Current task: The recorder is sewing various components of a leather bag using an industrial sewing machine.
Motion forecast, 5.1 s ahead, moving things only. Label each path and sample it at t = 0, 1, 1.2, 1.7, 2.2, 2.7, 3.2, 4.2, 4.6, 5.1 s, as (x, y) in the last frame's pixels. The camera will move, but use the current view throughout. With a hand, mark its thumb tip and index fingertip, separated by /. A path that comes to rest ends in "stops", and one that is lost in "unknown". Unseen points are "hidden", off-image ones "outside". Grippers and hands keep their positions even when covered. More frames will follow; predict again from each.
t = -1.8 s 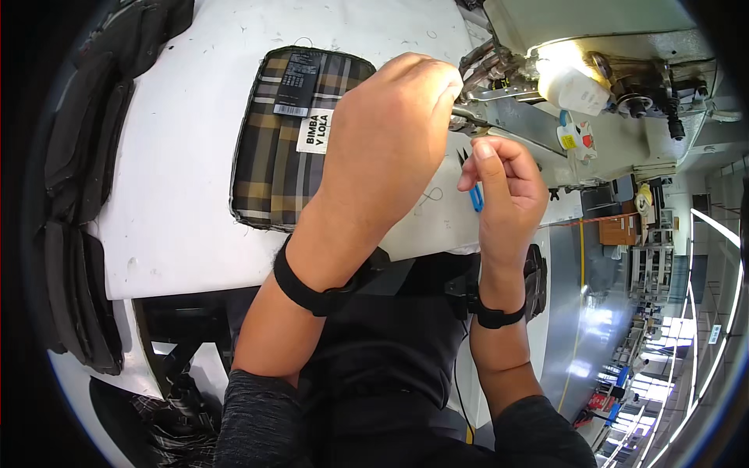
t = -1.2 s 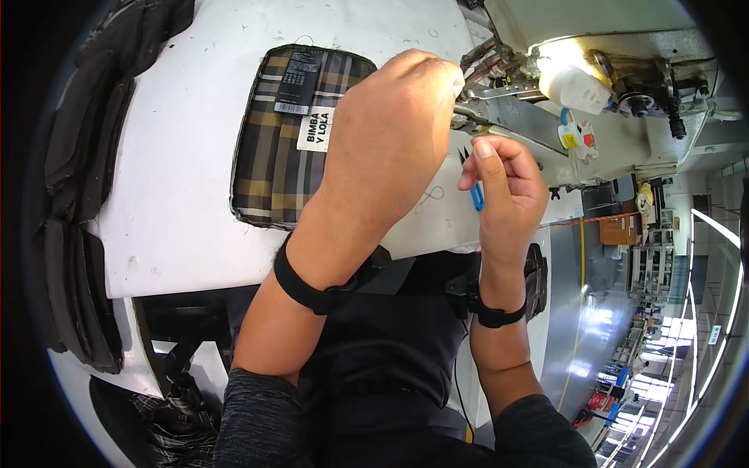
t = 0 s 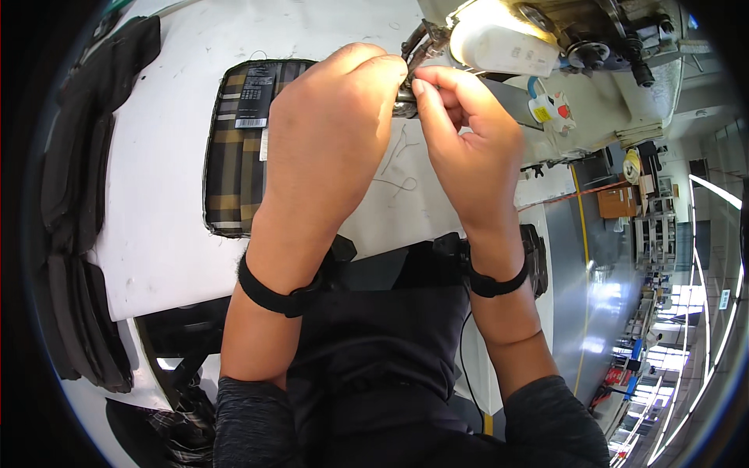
plaid pouch with white brand label: (246, 146) (246, 146) (246, 146) (246, 146) (246, 146) (275, 148) (317, 222) (372, 212) (374, 181) (385, 172)
left hand: (389, 79)/(392, 71) (393, 83)/(391, 70) (388, 85)/(392, 67) (347, 124)/(350, 104) (296, 304)/(298, 299) (206, 178)/(205, 170) (244, 254)/(230, 246) (340, 69)/(339, 79) (335, 49)/(330, 54) (329, 50)/(315, 60)
right hand: (422, 88)/(423, 73) (408, 88)/(419, 82) (410, 96)/(423, 87) (489, 128)/(480, 136) (401, 203)/(394, 222) (325, 146)/(318, 156) (324, 171)/(321, 173) (383, 160)/(364, 166) (399, 132)/(378, 134) (401, 138)/(384, 138)

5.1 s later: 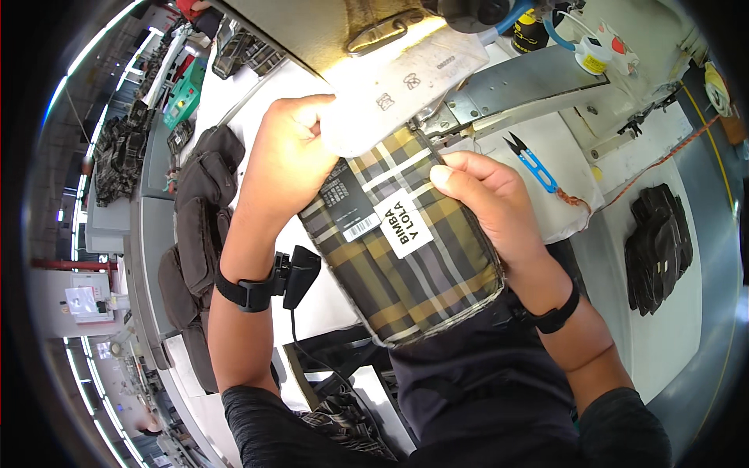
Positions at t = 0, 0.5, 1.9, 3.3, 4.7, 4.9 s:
plaid pouch with white brand label: (403, 229) (401, 226) (408, 221) (376, 205) (353, 178) (309, 237)
blue thread snips: (532, 164) (532, 164) (532, 164) (532, 164) (518, 142) (498, 179)
left hand: (343, 122)/(340, 134) (347, 131)/(346, 120) (342, 125)/(341, 106) (330, 261)/(306, 220) (340, 224)/(333, 245) (318, 285)/(318, 304)
right hand: (440, 170)/(425, 177) (421, 161)/(413, 172) (429, 170)/(420, 168) (450, 208)/(451, 215) (528, 152)/(520, 133) (500, 173)/(490, 159)

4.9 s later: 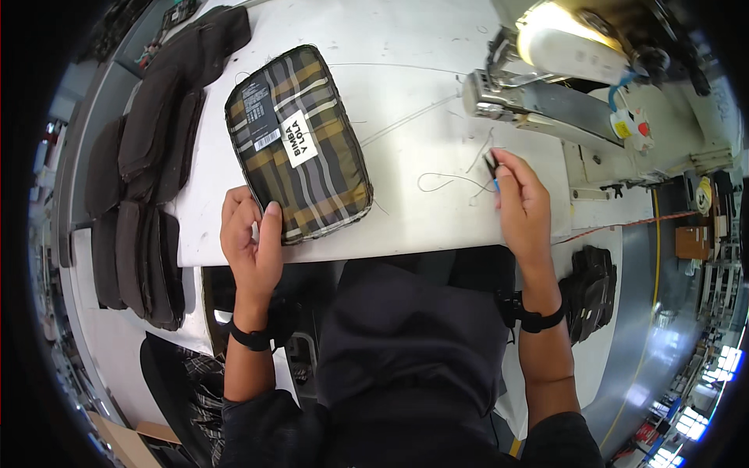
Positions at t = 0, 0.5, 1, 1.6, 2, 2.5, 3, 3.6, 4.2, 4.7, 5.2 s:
plaid pouch with white brand label: (300, 145) (303, 155) (304, 151) (271, 94) outside hidden hidden hidden hidden hidden hidden
blue thread snips: (494, 175) (370, 157) (511, 175) (508, 173) (510, 189) (508, 191) (519, 150) (511, 150) (538, 144) (516, 152) (516, 152)
plaid zipper gusset loop: hidden hidden hidden hidden hidden hidden hidden hidden (116, 356) (228, 282) (248, 289)
loose dark thread scraps: (456, 181) (456, 181) (456, 181) (456, 181) (456, 181) (456, 181) (456, 181) (456, 181) hidden hidden (434, 182)
left hand: (273, 207)/(265, 230) (276, 219)/(267, 241) (276, 203)/(264, 230) (246, 153)/(244, 185) outside (201, 121)/(185, 80) (177, 410)/(165, 409) (232, 359)/(235, 366) (112, 418)/(95, 399) (162, 309)/(176, 309) (179, 314)/(190, 306)
right hand: (497, 171)/(491, 156) (374, 166)/(368, 157) (504, 181)/(501, 172) (495, 175)/(495, 169) (493, 182)/(498, 173) (490, 186)/(495, 178) (519, 147)/(516, 142) (519, 144)/(516, 137) (547, 152)/(553, 131) (447, 189)/(468, 154) (436, 166)/(463, 126)

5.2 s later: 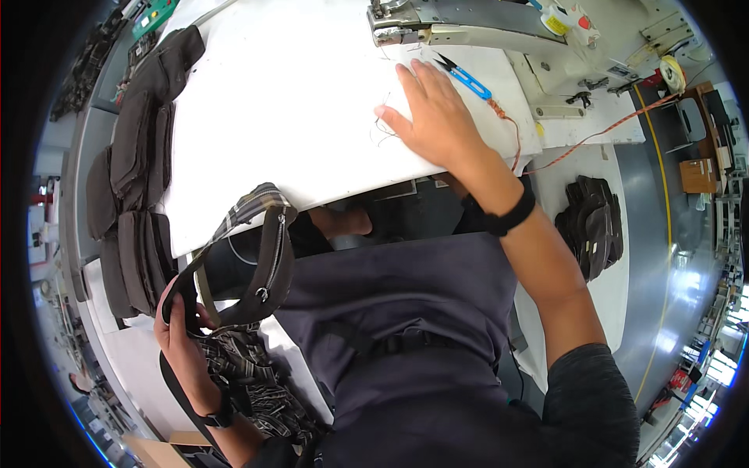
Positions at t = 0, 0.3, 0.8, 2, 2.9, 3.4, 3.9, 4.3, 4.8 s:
plaid zipper gusset loop: (234, 262) (226, 263) (279, 195) (371, 225) (347, 253) (309, 232) (304, 144) (293, 134) (293, 134)
plaid fabric bag panel: hidden hidden hidden hidden hidden hidden hidden (624, 234) (591, 233)
left hand: (174, 293)/(185, 288) (145, 286)/(156, 255) (229, 236)/(245, 218) (344, 175)/(337, 159) (254, 246)/(247, 219) (223, 225)/(187, 205) (229, 225)/(198, 196) (211, 212)/(209, 195) (214, 207)/(212, 189)
right hand: (382, 110)/(401, 69) (390, 236)/(383, 192) (402, 222)/(396, 206) (401, 206)/(377, 212) (433, 284)/(447, 281) (410, 278)/(435, 263) (388, 177)/(376, 174) (450, 214)/(455, 195) (579, 263)/(594, 244)

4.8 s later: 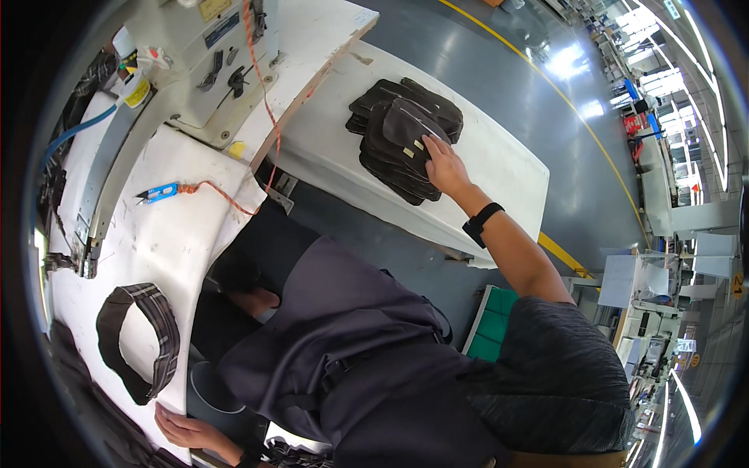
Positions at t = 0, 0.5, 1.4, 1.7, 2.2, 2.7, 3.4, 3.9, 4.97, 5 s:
plaid zipper gusset loop: (138, 342) (138, 342) (122, 325) (123, 336) (124, 331) (127, 338) (145, 318) (149, 307) (150, 343) (149, 342)
plaid fabric bag panel: (412, 131) (401, 134) (118, 408) (125, 392) (117, 400) (114, 402) (116, 396) (117, 387) (111, 383) (110, 382)
left hand: (166, 415)/(155, 405) (146, 437)/(131, 427) (118, 373)/(127, 356) (121, 370)/(130, 361) (129, 363)/(124, 366) (128, 363)/(122, 366) (136, 372)/(130, 364) (136, 370)/(131, 362) (152, 391)/(135, 380) (151, 389)/(133, 377)
right hand: (430, 163)/(425, 135) (444, 122)/(429, 120) (126, 346)/(120, 340) (125, 339)/(126, 330) (131, 336)/(126, 327) (130, 347)/(130, 335) (151, 335)/(152, 322) (156, 319)/(157, 311) (166, 322)/(154, 321) (164, 322)/(153, 319)

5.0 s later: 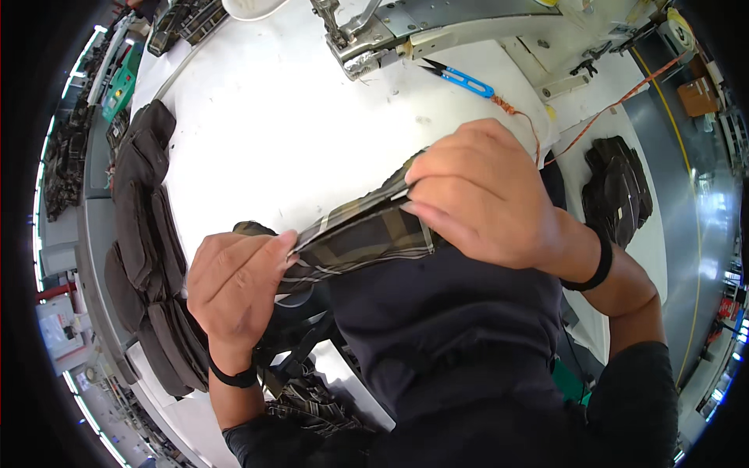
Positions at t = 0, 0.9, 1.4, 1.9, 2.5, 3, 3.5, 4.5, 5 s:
plaid zipper gusset loop: (351, 209) (352, 205) (359, 210) (457, 240) (415, 195) (403, 202) (389, 209) (368, 187) (367, 168)
plaid fabric bag panel: (357, 242) (358, 241) (349, 247) (346, 202) (328, 138) (350, 141) (339, 133) (325, 87) (326, 80)
left hand: (289, 260)/(286, 234) (288, 255)/(287, 224) (297, 237)/(306, 212) (296, 128)/(294, 118) (314, 34)/outside (330, 54)/(319, 42) (286, 54)/(282, 53) (356, 185)/(366, 113) (324, 133)/(335, 97)
right hand: (419, 206)/(428, 197) (412, 202)/(423, 190) (391, 213)/(396, 186) (370, 143)/(399, 162) (363, 78)/(343, 92) (360, 77)/(343, 88) (356, 83)/(345, 93) (345, 74)/(347, 98) (371, 147)/(358, 128)

